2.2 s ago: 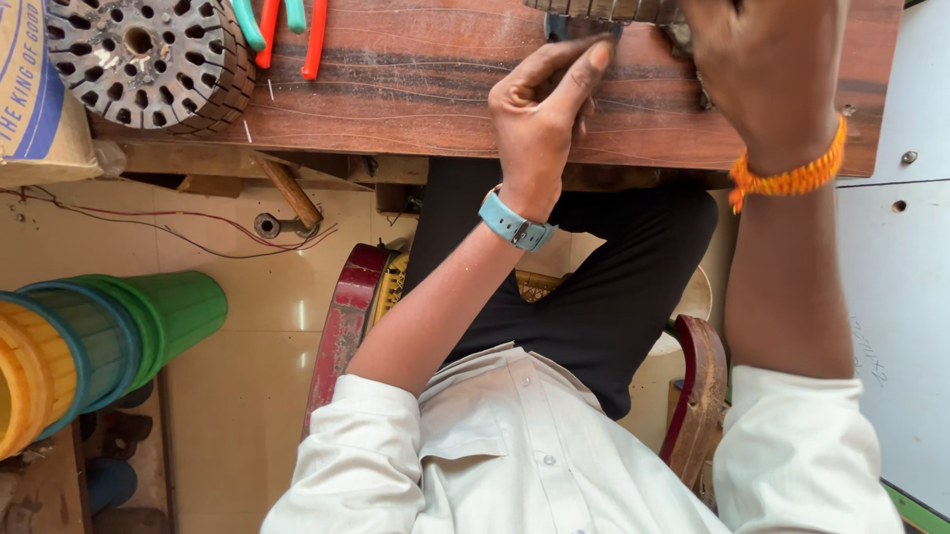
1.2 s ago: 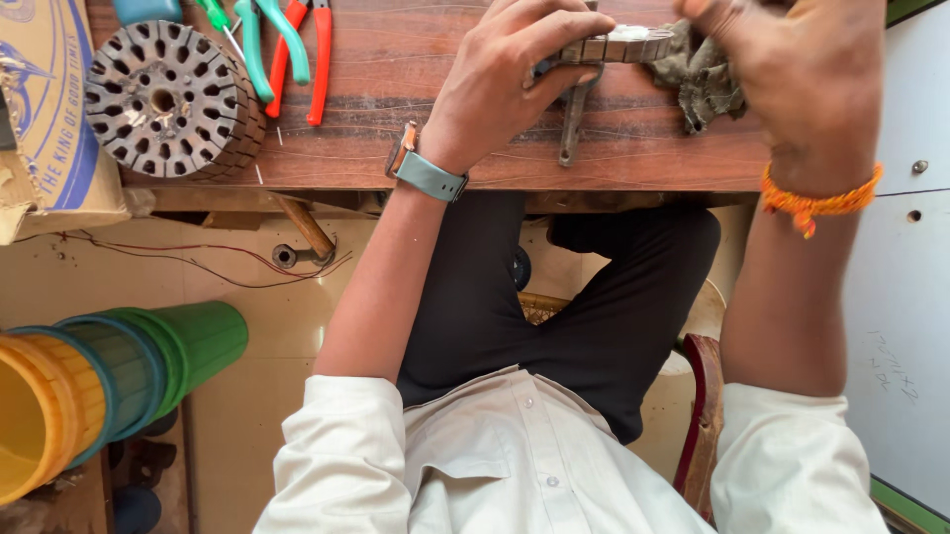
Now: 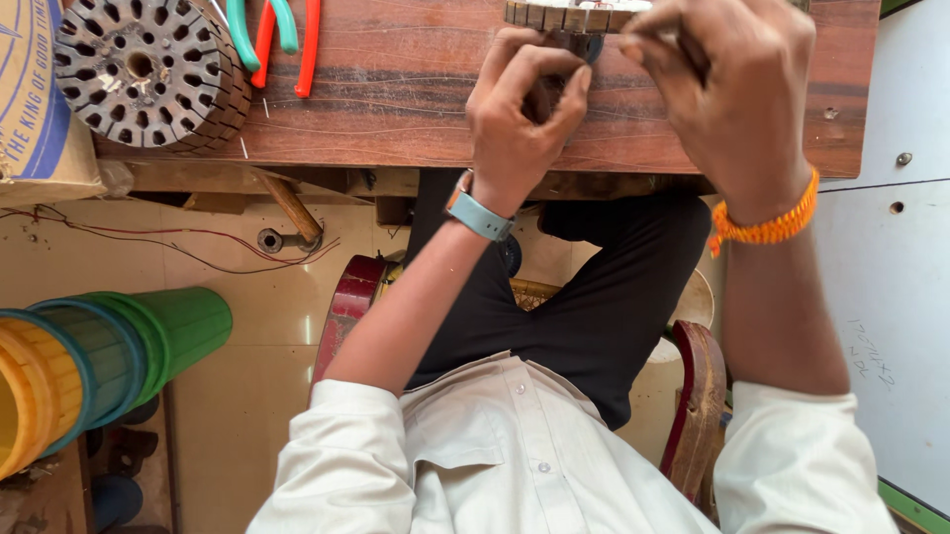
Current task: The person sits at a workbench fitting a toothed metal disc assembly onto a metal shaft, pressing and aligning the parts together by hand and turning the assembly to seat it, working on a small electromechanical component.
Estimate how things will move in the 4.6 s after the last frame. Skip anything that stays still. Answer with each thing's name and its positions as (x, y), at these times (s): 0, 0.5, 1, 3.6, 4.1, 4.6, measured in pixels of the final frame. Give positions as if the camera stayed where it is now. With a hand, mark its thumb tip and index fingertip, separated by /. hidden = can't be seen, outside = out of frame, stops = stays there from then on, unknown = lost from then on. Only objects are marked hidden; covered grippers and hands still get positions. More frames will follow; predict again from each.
toothed metal stator disc with white insulation: (579, 13) (584, 20) (610, 20) hidden (616, 25) (613, 20)
left hand: (588, 71)/(576, 61) (580, 53)/(573, 45) (587, 47)/outside (606, 48)/outside (592, 52)/(581, 16) (586, 53)/(597, 5)
right hand: (635, 37)/(655, 48) outside/(700, 6) unknown

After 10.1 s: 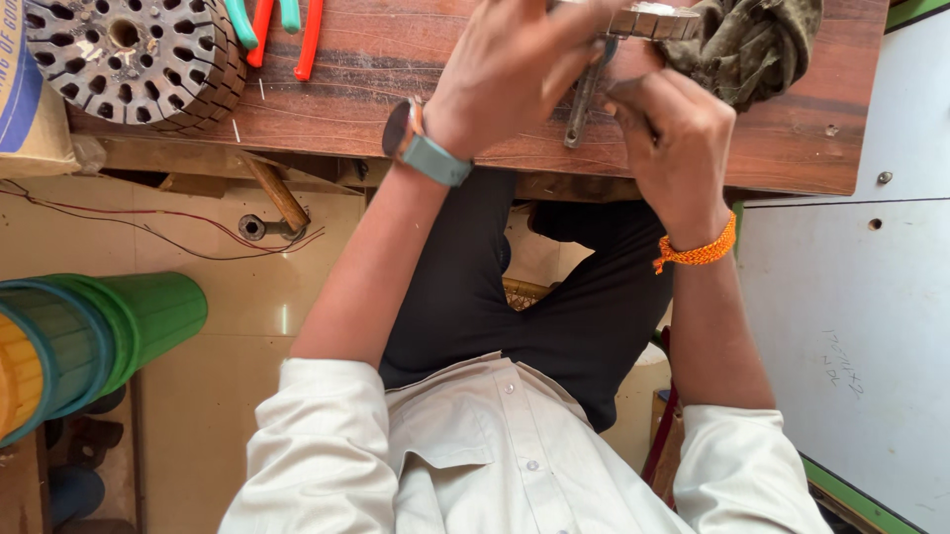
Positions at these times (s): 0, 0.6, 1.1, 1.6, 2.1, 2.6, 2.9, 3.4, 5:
toothed metal stator disc with white insulation: (629, 18) (600, 12) (602, 15) (630, 21) (609, 18) (607, 19) (624, 17) stops
left hand: (586, 55)/(606, 13) (599, 84)/(592, 70) (601, 47)/(595, 51) (621, 41)/outside (606, 53)/(585, 14) (607, 54)/(582, 22) (605, 50)/(580, 24) (569, 75)/(591, 66) (607, 48)/(600, 0)
right hand: (622, 99)/(615, 99) (624, 44)/(643, 51) unknown

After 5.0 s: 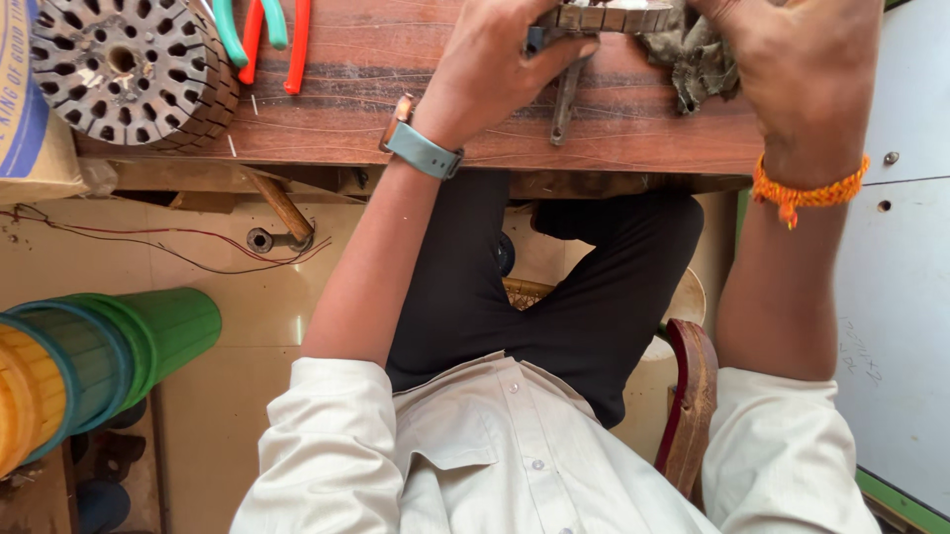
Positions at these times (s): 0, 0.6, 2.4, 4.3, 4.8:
left hand: (589, 44)/outside (565, 48)/(587, 8) (583, 43)/outside (576, 45)/(560, 44) (575, 45)/outside
right hand: (721, 4)/(733, 11) (590, 95)/(592, 90) unknown

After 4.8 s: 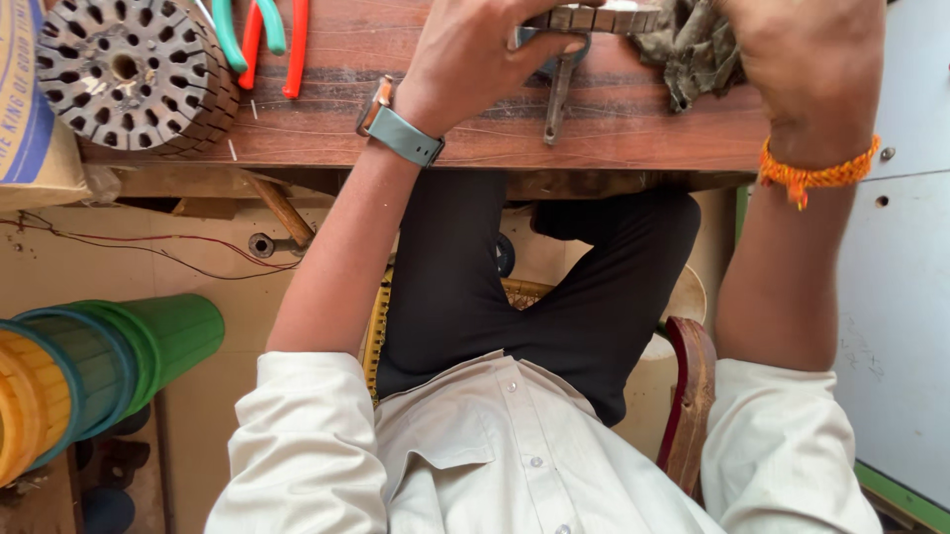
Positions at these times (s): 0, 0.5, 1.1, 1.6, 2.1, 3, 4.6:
toothed metal stator disc with white insulation: (597, 18) (593, 16) (573, 11) (573, 11) (594, 16) stops
left hand: (568, 46)/outside (573, 44)/outside (578, 69)/(571, 66) (570, 45)/(569, 53) (594, 38)/outside (558, 58)/(592, 32) (583, 45)/outside

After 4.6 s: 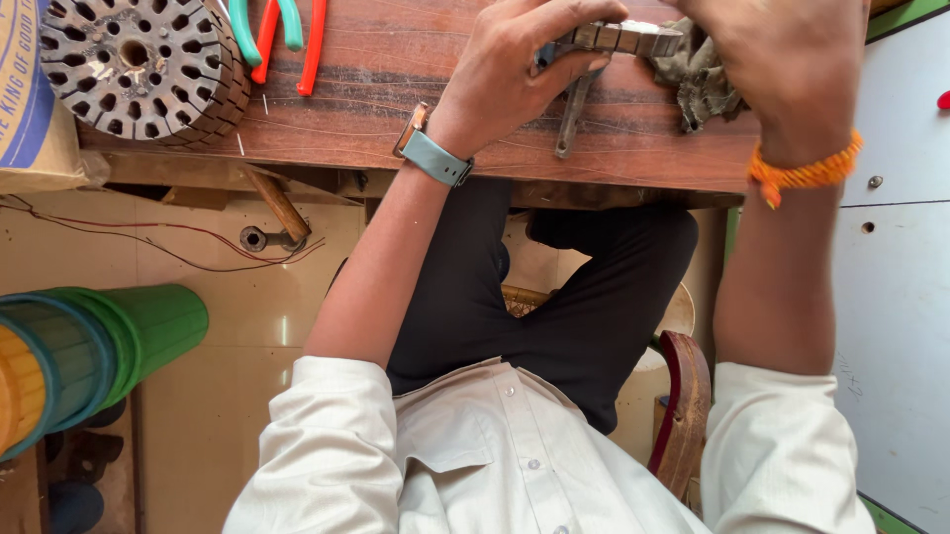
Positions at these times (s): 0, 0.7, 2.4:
left hand: (602, 60)/(617, 10) (590, 57)/(613, 6) (611, 49)/outside

